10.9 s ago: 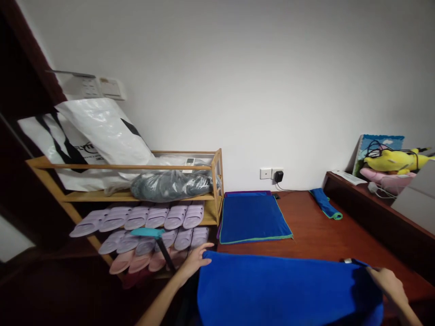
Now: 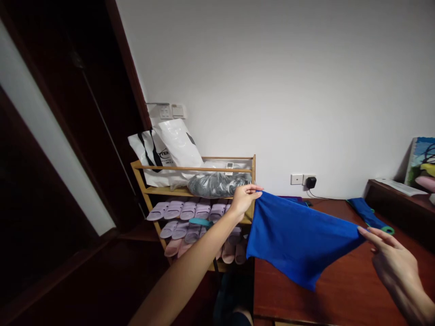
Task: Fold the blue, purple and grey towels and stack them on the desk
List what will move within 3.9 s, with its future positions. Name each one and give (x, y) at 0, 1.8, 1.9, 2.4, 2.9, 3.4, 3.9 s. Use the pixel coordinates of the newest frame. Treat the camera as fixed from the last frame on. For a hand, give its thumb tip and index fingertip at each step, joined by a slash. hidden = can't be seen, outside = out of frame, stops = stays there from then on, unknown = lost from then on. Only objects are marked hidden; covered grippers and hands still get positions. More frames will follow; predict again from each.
plain blue towel: (302, 237) (313, 276) (308, 272) (292, 257) (288, 252) (291, 269) (297, 291)
folded blue towel with green trim: (284, 211) (284, 211) (284, 211) (284, 211) (284, 211) (287, 224) (292, 241)
folded purple towel: (291, 198) (291, 198) (291, 198) (291, 198) (291, 198) (288, 204) (284, 212)
left hand: (265, 194)/(264, 190) (253, 228)/(248, 227) (256, 225)/(251, 225) (259, 222)/(260, 221) (275, 231)/(273, 221) unknown

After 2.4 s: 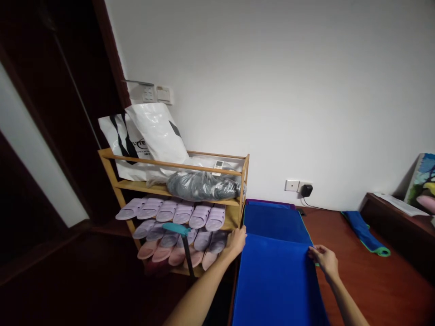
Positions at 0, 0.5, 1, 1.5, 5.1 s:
plain blue towel: (279, 283) (275, 273) (277, 297) outside outside
folded blue towel with green trim: (275, 223) (275, 223) (277, 239) (281, 261) (324, 289)
folded purple towel: (271, 202) (271, 202) (273, 213) (276, 227) hidden
left hand: (245, 235)/(246, 234) (263, 246)/(262, 233) unknown
right hand: (310, 246)/(311, 250) (289, 250)/(290, 239) unknown

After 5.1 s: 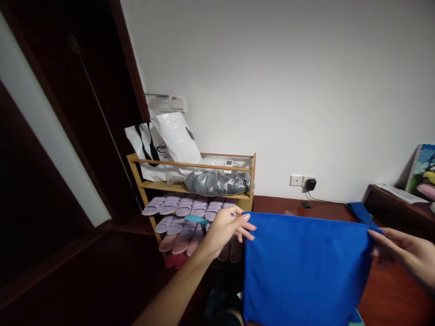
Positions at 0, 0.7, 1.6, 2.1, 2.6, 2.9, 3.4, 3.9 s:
plain blue towel: (304, 270) (286, 253) (283, 252) (284, 252) (283, 261) (283, 263) (280, 237) (277, 219)
folded blue towel with green trim: (356, 317) (356, 317) (356, 317) (356, 317) (356, 317) (333, 265) (320, 241) (309, 220)
folded purple towel: hidden hidden (284, 215) (284, 215) (284, 215) (282, 216) (280, 204) (276, 194)
left hand: (253, 214)/(244, 218) (259, 207)/(259, 209) (273, 227)/(271, 218) (273, 260)/(272, 241) (273, 283)/(274, 261) (273, 283)/(274, 262) (273, 251)/(272, 235) (272, 229)/(270, 218)
right hand: (370, 237)/(372, 245) (313, 218)/(315, 225) (289, 228)/(292, 222) (289, 262)/(292, 248) (293, 278)/(296, 260) (297, 289)/(299, 269) (291, 254)/(294, 240) (287, 231)/(289, 221)

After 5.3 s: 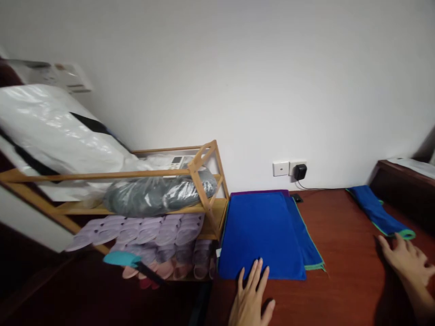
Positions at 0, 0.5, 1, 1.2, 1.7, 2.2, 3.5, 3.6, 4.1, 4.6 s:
rolled blue towel with green trim: (379, 213) (379, 213) (379, 227) (380, 234) (369, 303) (353, 317) outside outside outside outside
left hand: (269, 299)/(271, 268) (268, 298)/(270, 268) (267, 301)/(269, 268) (270, 302)/(269, 269) (269, 312)/(273, 285) outside outside outside outside outside

